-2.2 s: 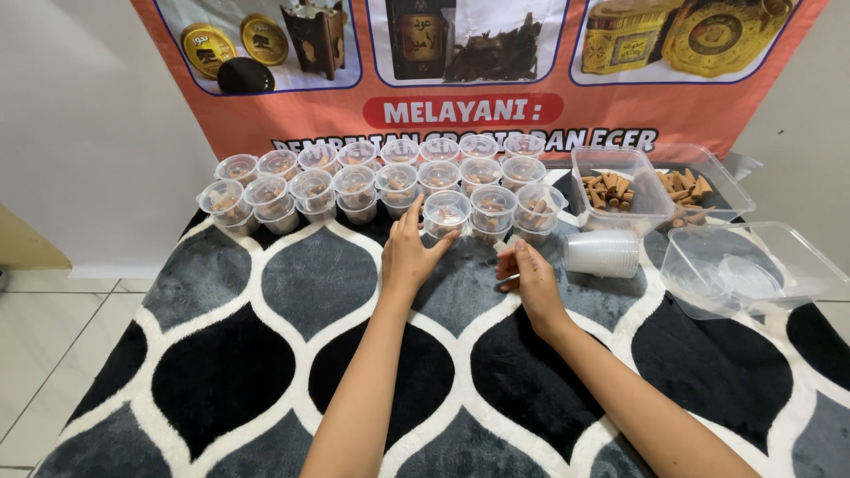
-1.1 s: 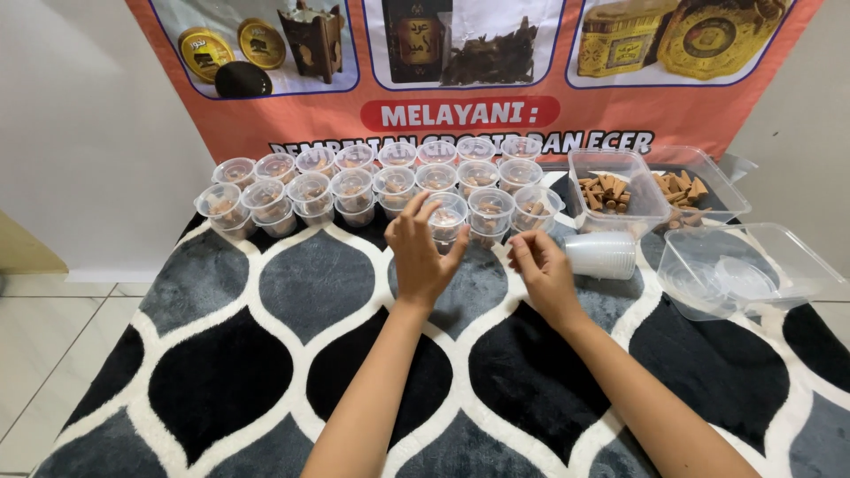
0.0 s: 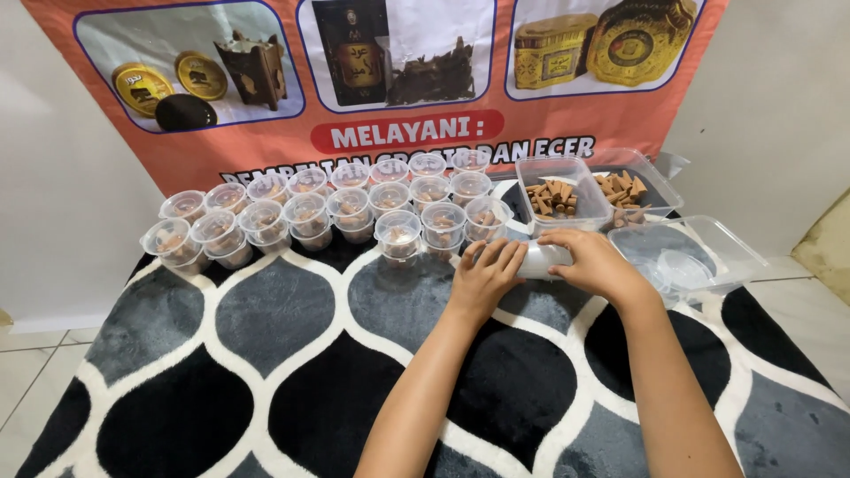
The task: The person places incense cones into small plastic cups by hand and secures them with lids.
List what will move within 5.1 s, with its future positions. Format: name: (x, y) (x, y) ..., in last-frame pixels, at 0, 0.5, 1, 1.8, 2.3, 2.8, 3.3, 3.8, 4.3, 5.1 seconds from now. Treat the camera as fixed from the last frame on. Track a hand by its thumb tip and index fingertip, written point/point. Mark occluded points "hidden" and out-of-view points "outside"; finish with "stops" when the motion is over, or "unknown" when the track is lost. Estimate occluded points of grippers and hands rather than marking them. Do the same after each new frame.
clear plastic cup: hidden hidden (496, 259) (494, 281) (475, 286) (480, 288) (482, 289) (483, 297) (480, 292) (478, 291)
left hand: (526, 277)/(522, 248) (520, 278)/(518, 248) (502, 281)/(506, 246) (487, 310)/(481, 261) (472, 317)/(459, 273) stops
right hand: (552, 268)/(538, 245) (550, 270)/(538, 241) (557, 270)/(541, 239) (556, 268)/(536, 247) (565, 235)/(550, 232) (593, 222)/(577, 210) (575, 224)/(561, 212) (574, 221)/(563, 207) (554, 197)/(546, 196) (555, 196)/(543, 193)

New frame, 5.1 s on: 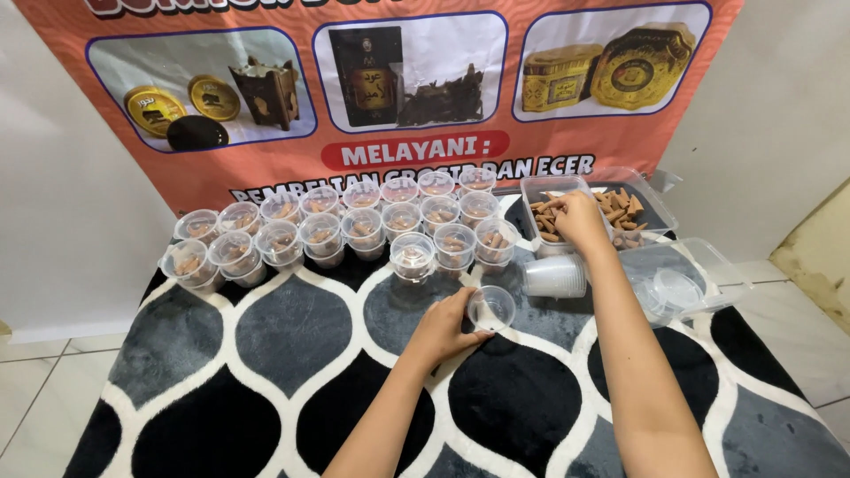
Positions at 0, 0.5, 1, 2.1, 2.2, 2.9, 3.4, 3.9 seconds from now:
clear plastic cup: (490, 309) (490, 307) (483, 303) stops
brown incense cone: hidden (542, 239) (487, 289) (478, 310) stops
right hand: (557, 213)/(546, 208) (546, 254)/(538, 253) (507, 299)/(495, 301) (478, 319)/(483, 324) (479, 319)/(481, 322) (481, 308)/(484, 309) (568, 222)/(563, 221) (558, 224)/(559, 228)

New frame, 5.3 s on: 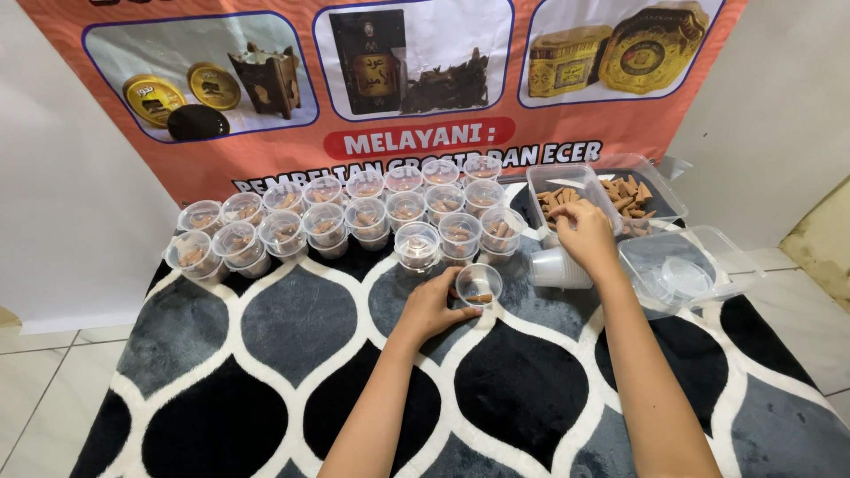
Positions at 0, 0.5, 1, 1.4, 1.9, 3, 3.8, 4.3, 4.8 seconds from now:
brown incense cone: (551, 215) (543, 213) (477, 283) (470, 287) stops
right hand: (560, 218)/(550, 218) (549, 220)/(538, 215) (488, 292)/(484, 293) (486, 297)/(482, 298) (485, 297)/(481, 301) (491, 263)/(485, 260) (558, 220)/(550, 222) (554, 228)/(545, 226) (544, 222)/(538, 221)

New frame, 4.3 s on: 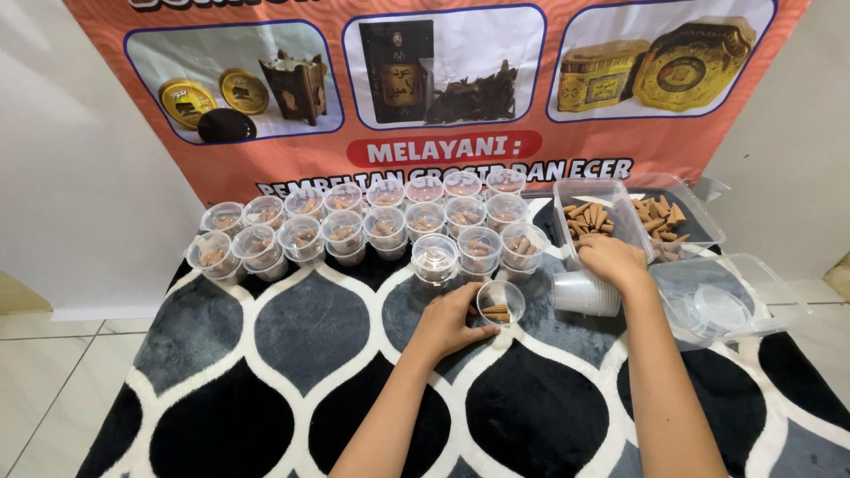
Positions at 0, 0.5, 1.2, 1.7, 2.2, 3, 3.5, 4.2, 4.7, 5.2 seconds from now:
brown incense cone: hidden hidden hidden hidden hidden (578, 246) (586, 249) (521, 277) (501, 298) (498, 304)
right hand: (584, 249)/(573, 246) (574, 242)/(567, 240) (575, 237)/(580, 252) (574, 238)/(574, 254) (572, 234)/(574, 253) (576, 251)/(580, 255) (593, 257)/(590, 252) (535, 277)/(533, 278) (499, 314)/(503, 312) (501, 319)/(505, 315)

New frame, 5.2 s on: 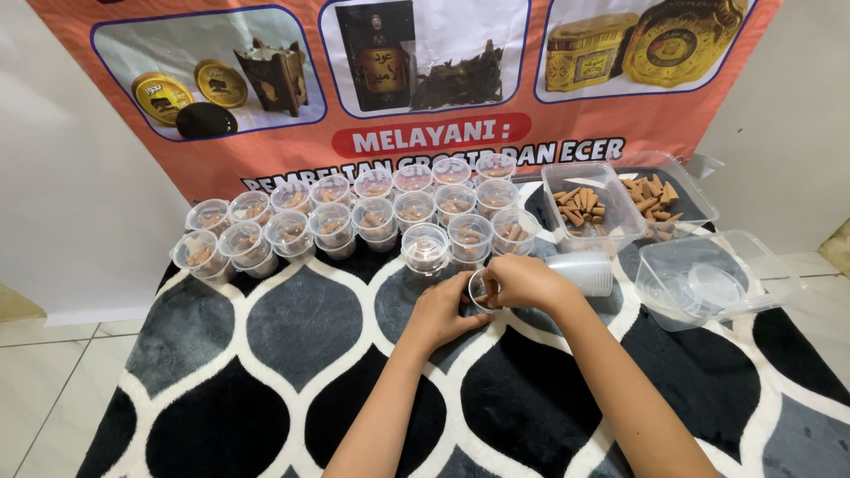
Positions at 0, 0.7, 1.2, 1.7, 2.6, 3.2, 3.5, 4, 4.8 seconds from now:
brown incense cone: hidden hidden hidden hidden hidden hidden (572, 224) (575, 217) (501, 286)
right hand: (493, 307)/(497, 303) (496, 308)/(494, 311) (517, 237)/(511, 232) (585, 215)/(574, 214) (587, 238)/(567, 238) (588, 238)/(566, 233) (593, 233)/(566, 229) (599, 226)/(569, 222) (537, 282)/(514, 297)

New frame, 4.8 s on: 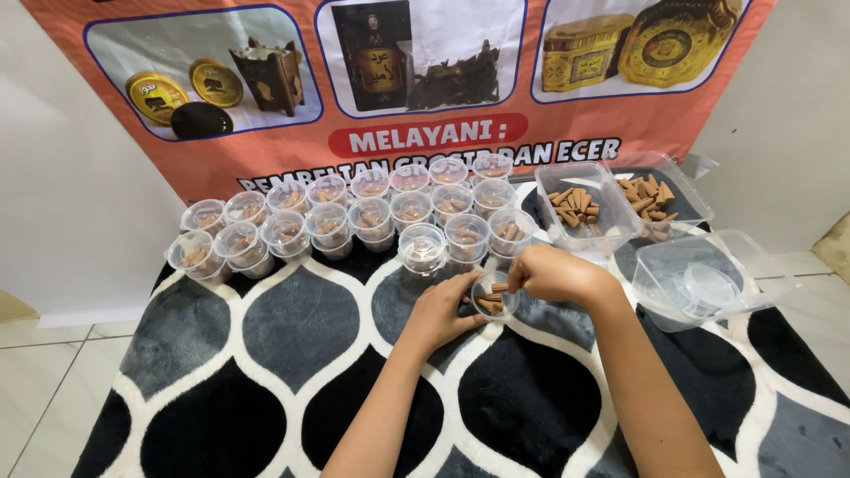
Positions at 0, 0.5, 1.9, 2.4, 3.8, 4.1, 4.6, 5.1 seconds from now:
brown incense cone: hidden hidden hidden hidden hidden hidden (563, 217) (579, 224)
right hand: (536, 283)/(514, 297) (519, 294)/(503, 305) (501, 301)/(502, 310) (570, 194)/(561, 193) (560, 225)/(565, 236) (562, 225)/(576, 236) (565, 223)/(570, 242) (586, 242)/(578, 232)

